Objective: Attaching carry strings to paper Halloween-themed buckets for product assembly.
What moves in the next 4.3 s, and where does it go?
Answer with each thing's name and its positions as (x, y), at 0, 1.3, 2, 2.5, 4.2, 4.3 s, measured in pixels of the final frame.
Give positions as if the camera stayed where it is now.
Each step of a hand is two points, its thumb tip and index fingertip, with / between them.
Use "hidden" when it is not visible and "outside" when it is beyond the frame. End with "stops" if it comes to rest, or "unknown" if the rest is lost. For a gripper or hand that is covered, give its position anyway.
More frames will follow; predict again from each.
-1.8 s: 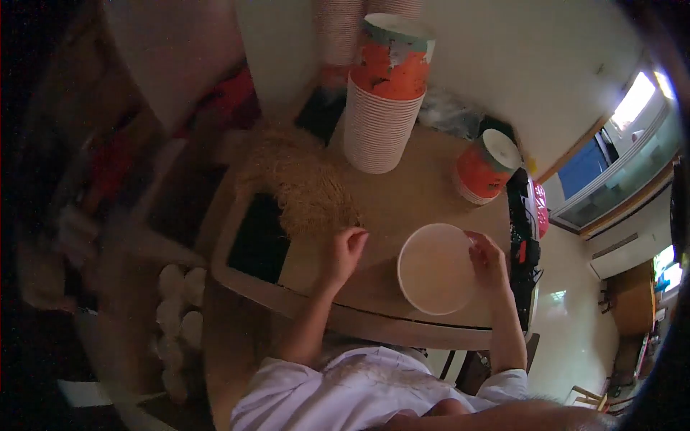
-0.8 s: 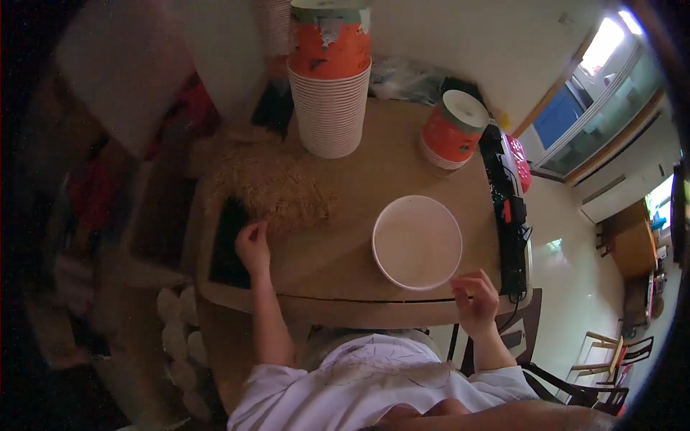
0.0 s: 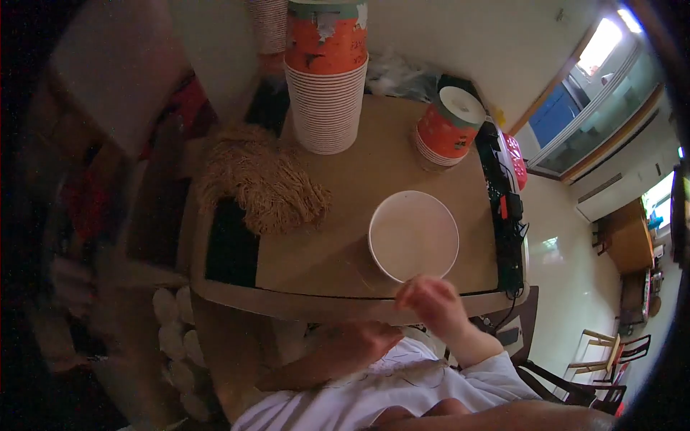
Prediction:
orange paper bucket with white interior: (413, 237) (413, 237) (414, 238) (421, 253) (445, 242) (447, 241)
tan twine string: hidden (397, 297) (402, 292) (404, 304) (424, 292) (425, 291)
left hand: (394, 342)/(384, 341) (416, 228)/(418, 219) (398, 198)/(403, 187) (390, 204)/(398, 197) (407, 223)/(410, 220) (408, 222)/(410, 219)
right hand: (426, 282)/(410, 289) (429, 236)/(425, 247) (417, 209)/(414, 212) (411, 218)/(402, 219) (421, 220)/(415, 226) (422, 220)/(417, 226)

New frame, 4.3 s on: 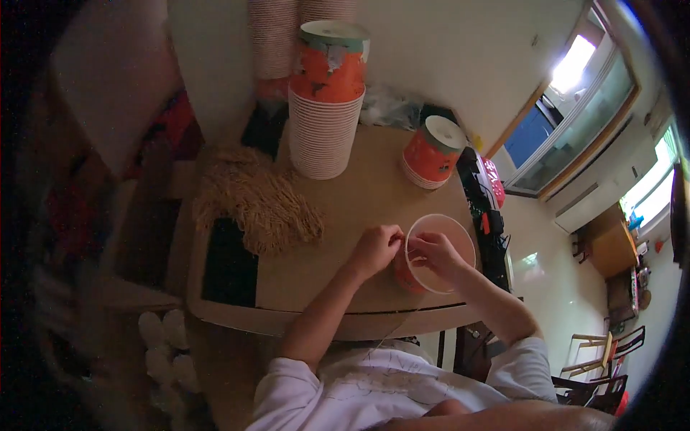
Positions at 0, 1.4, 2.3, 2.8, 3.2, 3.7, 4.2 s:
orange paper bucket with white interior: (434, 255) (429, 267) (427, 271) stops
tan twine string: (419, 302) (408, 230) stops
left hand: (399, 240)/(401, 237) (406, 219)/(404, 220) (410, 234)/(409, 227) (395, 218)/(402, 222) (396, 222)/(401, 225) stops
right hand: (412, 237)/(407, 243) (412, 227)/(412, 227) (411, 219)/(412, 223) (413, 225)/(410, 221) (414, 225)/(411, 223) (414, 219)/(410, 216) (409, 224)/(409, 225)

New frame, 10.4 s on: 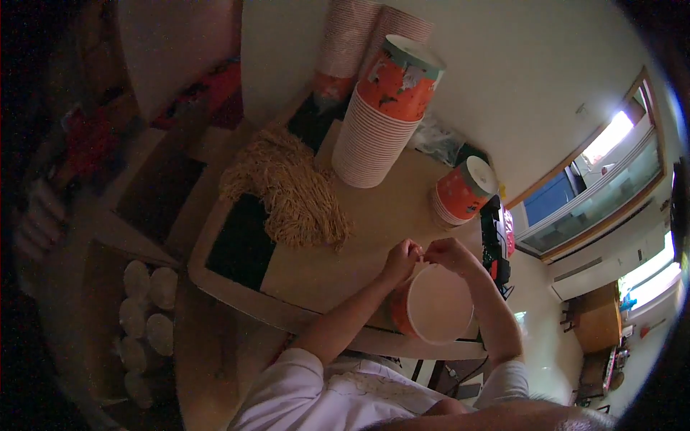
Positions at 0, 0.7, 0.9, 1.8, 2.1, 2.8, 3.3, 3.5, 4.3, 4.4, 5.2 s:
orange paper bucket with white interior: (436, 303) (436, 303) (437, 303) (437, 304) (437, 304) (436, 305) (437, 305) (437, 305) (436, 312) (434, 313) (426, 314)
tan twine string: (422, 259) (421, 254) (424, 254) (424, 253) (425, 255) (425, 257) (425, 257) (424, 254) (430, 258) (430, 259) (436, 273)

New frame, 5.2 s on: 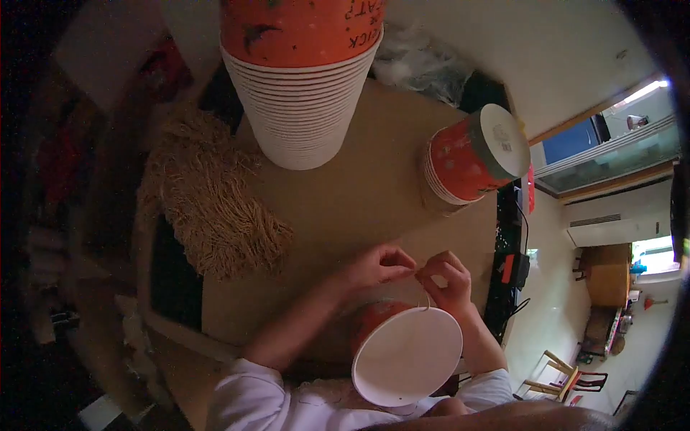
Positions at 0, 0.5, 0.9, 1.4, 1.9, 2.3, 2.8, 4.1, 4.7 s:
orange paper bucket with white interior: (404, 351) (399, 349) (388, 362) (387, 364) (386, 364) (394, 359) (411, 330) (411, 354) (410, 328)
tan twine string: (425, 293) (407, 270) (406, 289) (371, 258) (367, 255) (425, 303) (424, 335) (435, 340) (428, 330)
left hand: (408, 268)/(412, 261) (398, 253)/(395, 252) (390, 256)/(393, 249) (405, 307)/(410, 301) (402, 310)/(402, 308) (415, 294)/(412, 290) (397, 320)/(399, 314) (408, 355)/(414, 340) (390, 285)/(397, 269)
right hand: (418, 279)/(422, 273) (417, 298)/(422, 294) (418, 322)/(419, 317) (418, 318)/(423, 311) (421, 329)/(423, 326) (435, 325)/(439, 318) (433, 354)/(430, 343) (469, 316)/(452, 319) (416, 297)/(408, 301)

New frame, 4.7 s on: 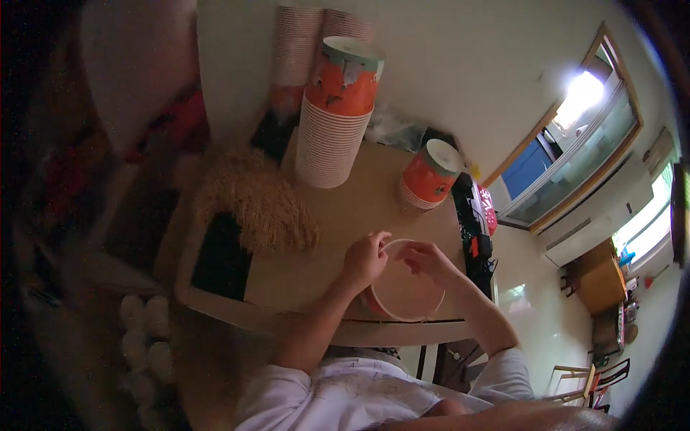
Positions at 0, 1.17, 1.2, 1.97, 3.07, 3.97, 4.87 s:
orange paper bucket with white interior: (405, 281) (409, 282) (409, 282) (409, 282) (412, 284) (423, 279) (423, 284)
tan twine string: (419, 280) (407, 252) (407, 252) (402, 244) (387, 258) hidden (407, 249)
left hand: (384, 247)/(386, 235) (397, 249)/(395, 246) (397, 247)/(395, 245) (398, 241)/(391, 244) (383, 255)/(391, 250) (391, 252)/(391, 256) (403, 247)/(404, 248)
right hand: (404, 253)/(399, 259) (411, 258)/(406, 261) (411, 260)/(406, 260) (404, 255)/(403, 256) (394, 258)/(388, 260) (382, 289)/(375, 280) (413, 243)/(413, 243)

